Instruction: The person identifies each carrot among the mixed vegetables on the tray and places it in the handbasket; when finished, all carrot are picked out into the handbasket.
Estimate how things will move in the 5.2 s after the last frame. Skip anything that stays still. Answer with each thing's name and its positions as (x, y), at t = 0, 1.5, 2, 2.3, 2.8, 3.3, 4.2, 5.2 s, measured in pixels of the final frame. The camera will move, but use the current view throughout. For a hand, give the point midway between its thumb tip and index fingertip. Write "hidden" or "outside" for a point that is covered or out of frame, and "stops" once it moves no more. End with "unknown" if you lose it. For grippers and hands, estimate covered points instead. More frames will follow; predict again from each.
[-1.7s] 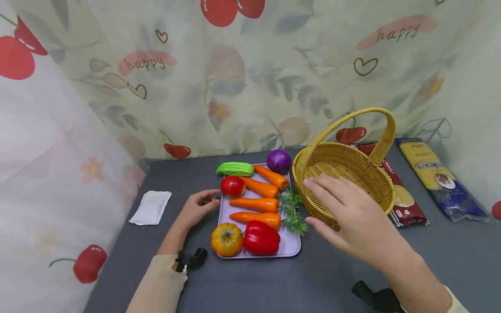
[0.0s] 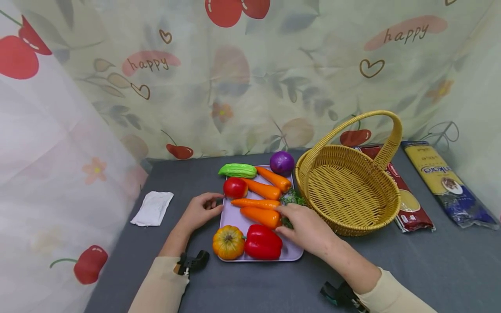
orange carrot with green leaves: (262, 217) (336, 166) (391, 154) (420, 149) (418, 151) (386, 160) (335, 176) (328, 190)
right hand: (275, 218) (361, 178) (414, 167) (443, 161) (437, 161) (401, 167) (345, 179) (334, 196)

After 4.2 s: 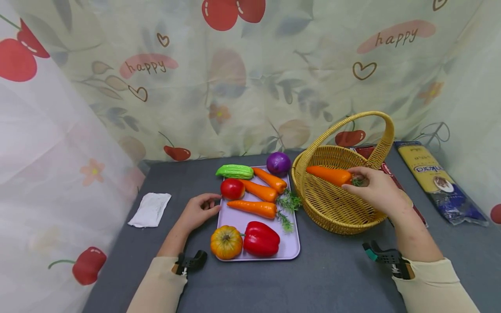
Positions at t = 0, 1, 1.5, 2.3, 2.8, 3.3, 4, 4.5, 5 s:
orange carrot with green leaves: (330, 176) (322, 190) stops
right hand: (340, 178) (330, 195) (329, 202) (340, 179) (310, 188) (271, 200) (269, 208) (270, 211) (269, 214)

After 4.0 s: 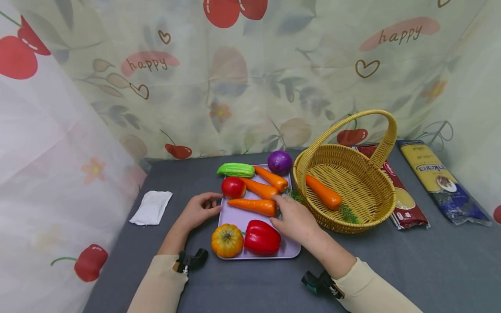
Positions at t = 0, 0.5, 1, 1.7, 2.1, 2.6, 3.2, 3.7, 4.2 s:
orange carrot with green leaves: (255, 206) (255, 208) (259, 207) (263, 197) (274, 192) (312, 175) (380, 160) (387, 158) (360, 160)
right hand: (271, 206) (271, 209) (271, 212) (279, 203) (296, 199) (339, 185) (404, 172) (410, 169) (374, 166)

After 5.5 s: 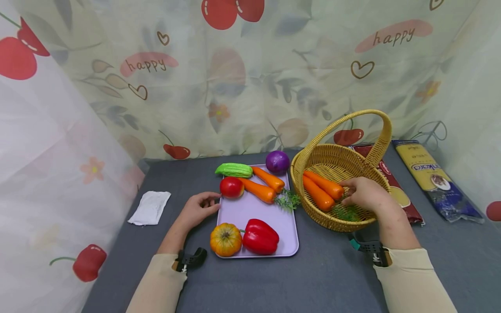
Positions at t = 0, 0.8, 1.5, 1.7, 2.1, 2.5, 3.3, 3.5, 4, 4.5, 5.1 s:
orange carrot with green leaves: (259, 191) (259, 191) (259, 191) (259, 191) (259, 191) (259, 191) (259, 191) (259, 194) (260, 201) (263, 203) (270, 189)
right hand: (337, 192) (342, 175) (338, 171) (326, 180) (287, 198) (262, 204) (270, 197) (272, 199) (270, 214) (271, 212) (283, 202)

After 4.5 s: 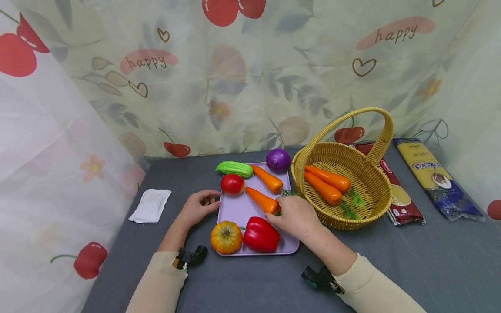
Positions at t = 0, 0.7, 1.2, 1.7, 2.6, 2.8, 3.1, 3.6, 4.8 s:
orange carrot with green leaves: (264, 201) (271, 187) (300, 172) (343, 164) (411, 153) (404, 152) (385, 152) (352, 159) (328, 179)
right hand: (271, 211) (283, 200) (313, 183) (358, 175) (425, 163) (417, 162) (396, 160) (360, 165) (337, 186)

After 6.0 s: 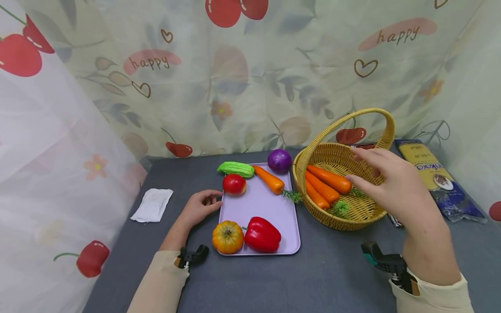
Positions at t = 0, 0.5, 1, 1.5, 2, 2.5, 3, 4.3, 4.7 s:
orange carrot with green leaves: (270, 180) (270, 180) (270, 180) (270, 180) (270, 180) (270, 189) (270, 188) (340, 157) (392, 150)
right hand: (346, 164) (322, 171) (276, 182) (268, 187) (275, 192) (278, 197) (276, 191) (363, 165) (413, 159)

